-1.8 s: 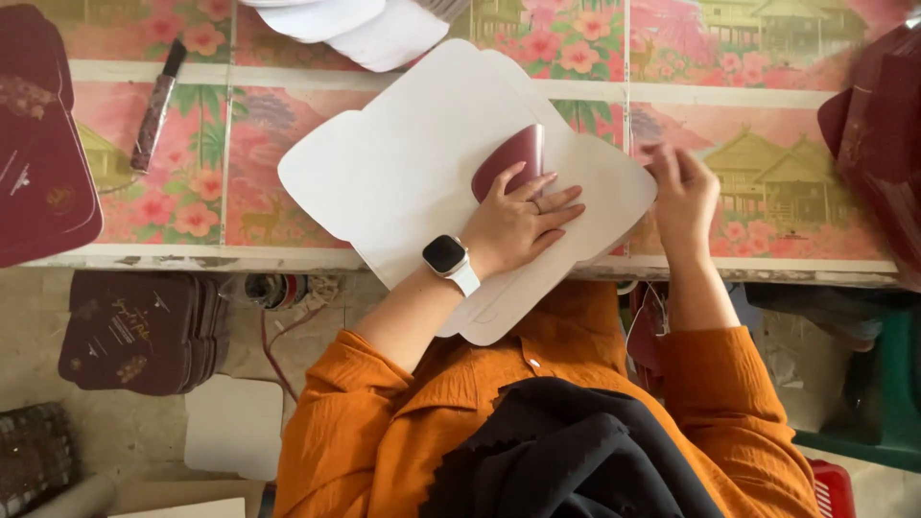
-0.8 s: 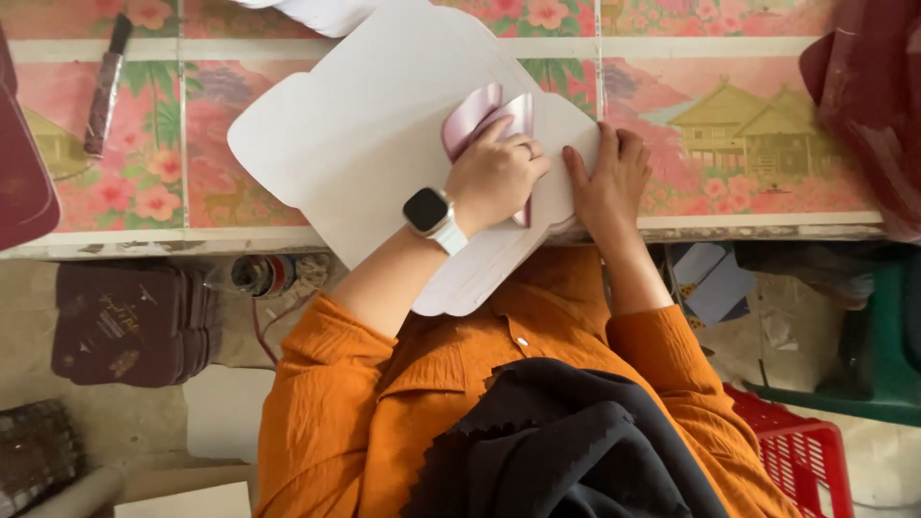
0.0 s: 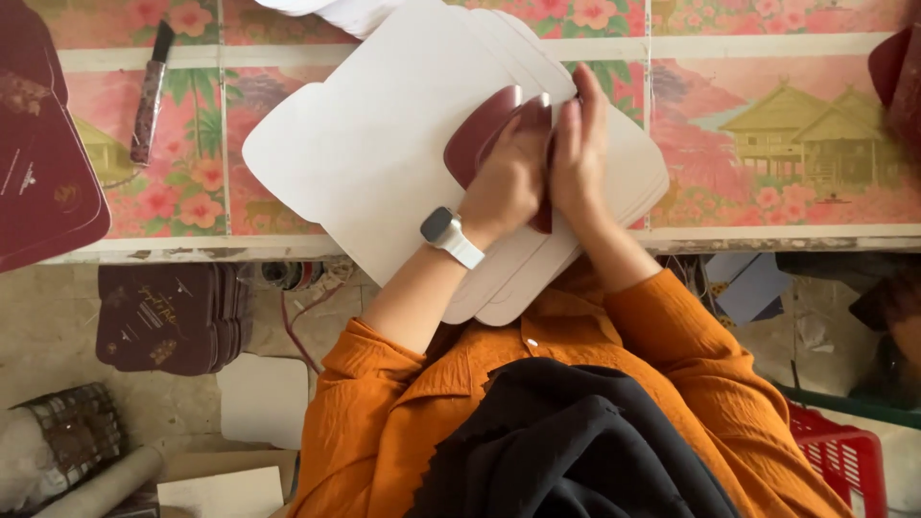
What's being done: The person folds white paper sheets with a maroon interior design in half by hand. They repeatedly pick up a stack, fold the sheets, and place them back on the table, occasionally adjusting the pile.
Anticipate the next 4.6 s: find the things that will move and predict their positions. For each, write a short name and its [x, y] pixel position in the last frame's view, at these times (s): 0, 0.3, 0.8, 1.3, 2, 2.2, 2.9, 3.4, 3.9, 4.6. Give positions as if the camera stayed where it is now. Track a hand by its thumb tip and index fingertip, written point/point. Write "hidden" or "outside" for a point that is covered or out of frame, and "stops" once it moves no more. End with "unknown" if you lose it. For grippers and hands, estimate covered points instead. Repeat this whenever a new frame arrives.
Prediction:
stack of white and maroon die-cut paper sheets: [449, 158] [453, 164] [440, 160] [446, 149] [440, 160] [436, 156] [442, 142] [451, 139] [453, 138] [413, 152]
left hand: [550, 154]/[566, 107] [544, 155]/[565, 146] [535, 178]/[558, 172] [551, 185]/[548, 186] [557, 171]/[561, 180] [570, 202]/[603, 166] [533, 135]/[548, 101] [555, 158]/[576, 159] [556, 158]/[576, 157] [547, 192]/[566, 171]
right hand: [571, 104]/[583, 68] [584, 129]/[584, 101] [621, 153]/[655, 128] [569, 124]/[576, 92] [642, 166]/[658, 139] [652, 158]/[666, 134] [558, 116]/[560, 75] [749, 171]/[720, 152] [735, 172]/[719, 149] [652, 142]/[652, 128]

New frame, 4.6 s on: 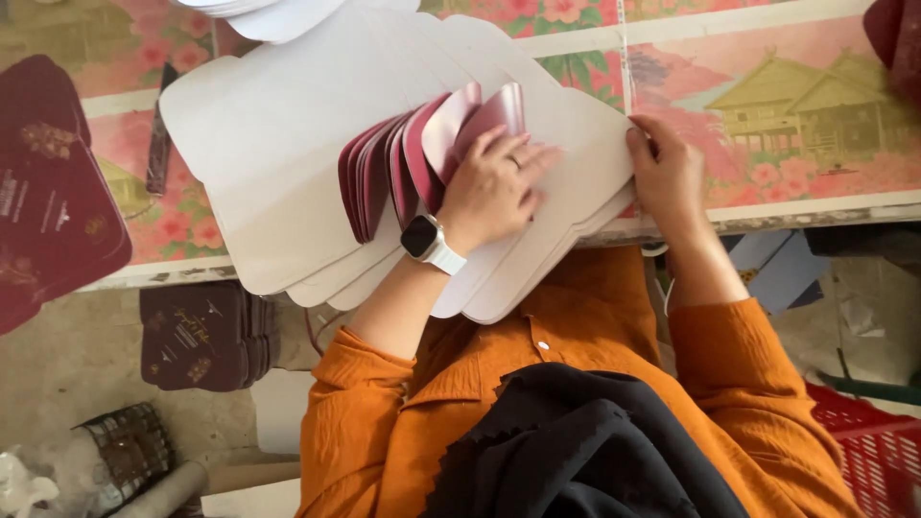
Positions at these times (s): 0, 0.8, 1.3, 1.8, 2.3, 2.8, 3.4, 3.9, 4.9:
stack of white and maroon die-cut paper sheets: [400, 161] [403, 152] [409, 148] [391, 163] [392, 160] [372, 159] [387, 153] [389, 155] [385, 173]
left hand: [534, 188]/[551, 166] [519, 158]/[531, 152] [525, 154]/[539, 151] [523, 167]/[534, 164] [561, 216]/[585, 175] [550, 185]/[561, 163] [544, 180]/[568, 165] [548, 191]/[566, 164] [562, 178]/[575, 163]
right hand: [636, 128]/[635, 114] [563, 107]/[552, 88] [697, 145]/[687, 140] [631, 149]/[635, 124] [638, 173]/[635, 126] [618, 71]/[591, 62] [617, 171]/[626, 152] [666, 158]/[666, 133] [598, 164]/[639, 127]

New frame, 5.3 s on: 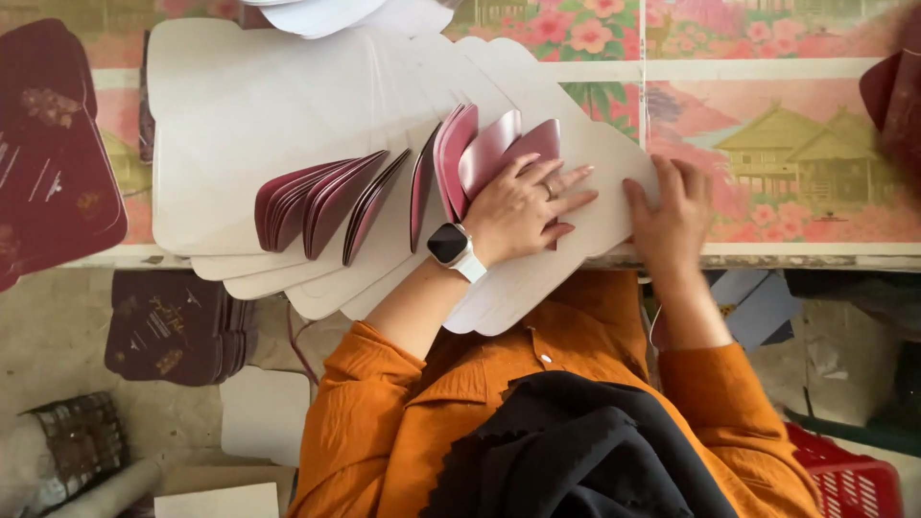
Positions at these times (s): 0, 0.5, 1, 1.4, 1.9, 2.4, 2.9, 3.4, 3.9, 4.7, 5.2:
stack of white and maroon die-cut paper sheets: [396, 176] [411, 188] [399, 183] [395, 186] [405, 185] [384, 186] [380, 189] [381, 174] [393, 173] [390, 168] [379, 159]
left hand: [573, 227]/[590, 192] [552, 207]/[556, 197] [579, 200]/[593, 186] [579, 235]/[601, 193] [561, 223]/[567, 207] [585, 189]/[593, 179] [575, 218]/[584, 202] [571, 210]/[581, 196] [581, 194]/[591, 186] [590, 227]/[613, 192] [567, 207]/[595, 190]
right hand: [635, 179]/[661, 167] [581, 137]/[587, 101] [616, 188]/[657, 160] [630, 183]/[654, 161] [593, 132]/[588, 106] [609, 189]/[632, 153] [630, 180]/[660, 154] [613, 126]/[602, 102] [650, 178]/[672, 167] [640, 176]/[666, 157] [656, 106]/[631, 89]

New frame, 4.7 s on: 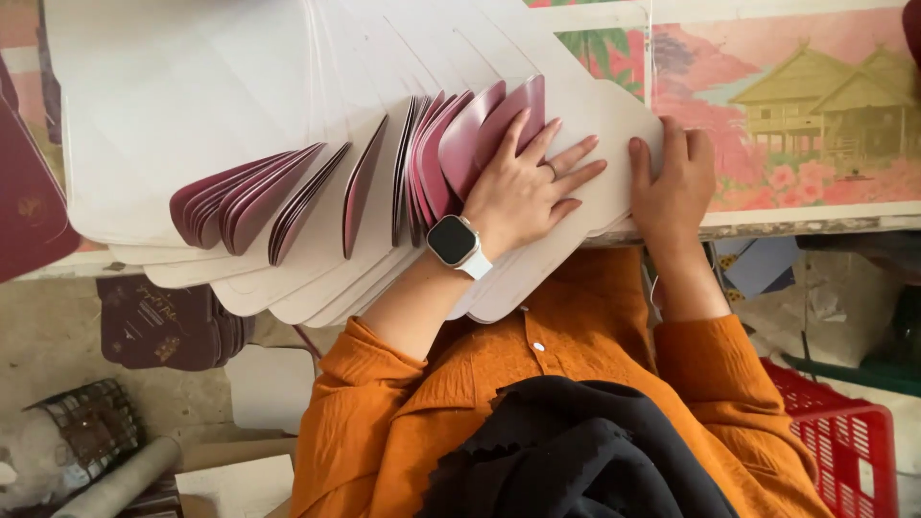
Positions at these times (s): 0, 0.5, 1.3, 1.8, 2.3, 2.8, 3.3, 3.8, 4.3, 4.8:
stack of white and maroon die-cut paper sheets: [353, 144] [338, 136] [359, 148] [367, 147] [346, 139] [352, 146] [363, 137] [355, 140] [325, 151] [358, 159]
left hand: [580, 202]/[604, 161] [554, 181]/[585, 159] [583, 161]/[596, 157] [574, 199]/[603, 155] [550, 176]/[581, 157] [539, 147]/[559, 115] [583, 162]/[591, 165] [561, 183]/[588, 158] [437, 229]/[444, 214] [318, 244]/[293, 219]
right hand: [635, 140]/[665, 117] [655, 63]/[625, 38] [657, 131]/[658, 121] [685, 142]/[671, 121] [635, 125]/[631, 95] [564, 125]/[562, 85] [654, 137]/[660, 133] [660, 101]/[640, 117] [555, 127]/[557, 85] [644, 139]/[622, 121]

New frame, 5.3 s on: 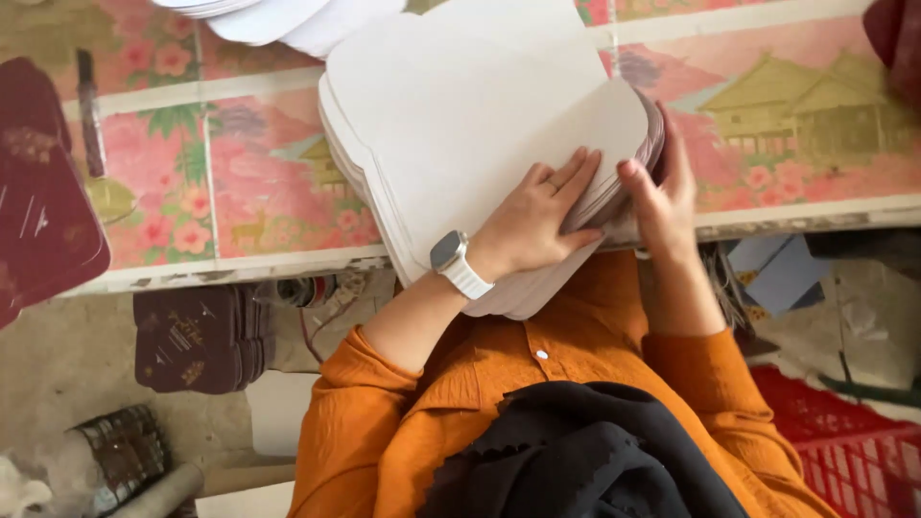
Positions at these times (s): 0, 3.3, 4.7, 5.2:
stack of white and maroon die-cut paper sheets: [486, 151] [519, 186] [521, 165] [523, 177]
left hand: [605, 244]/[599, 158] [404, 228]/[349, 155] [365, 239]/[371, 176] [381, 249]/[380, 188]

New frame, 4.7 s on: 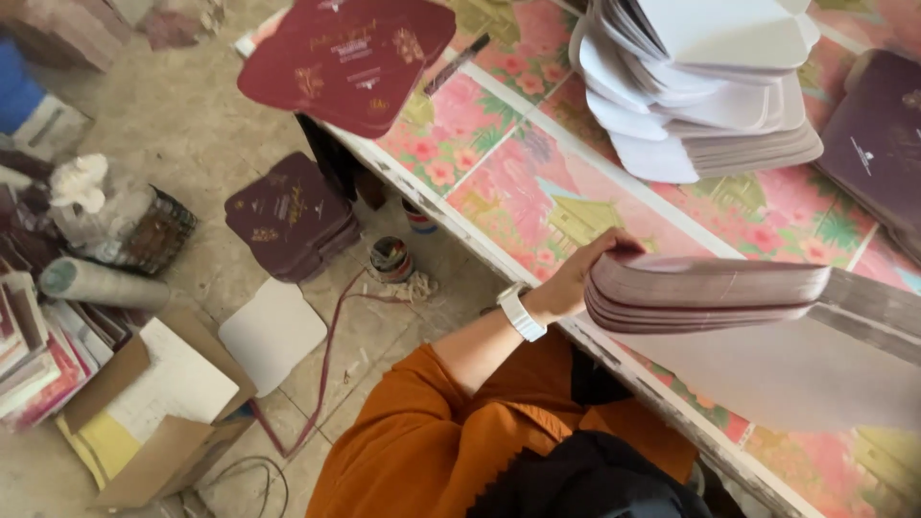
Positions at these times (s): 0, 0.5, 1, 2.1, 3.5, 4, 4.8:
stack of white and maroon die-cut paper sheets: [784, 334] [780, 342] [795, 350] [717, 326] [652, 305] [678, 313] [663, 302]
left hand: [619, 278]/[645, 249] [622, 293]/[643, 260] [623, 273]/[642, 256] [604, 277]/[613, 257] [696, 353]/[734, 341] [702, 368]/[737, 351] [677, 291]/[682, 295]

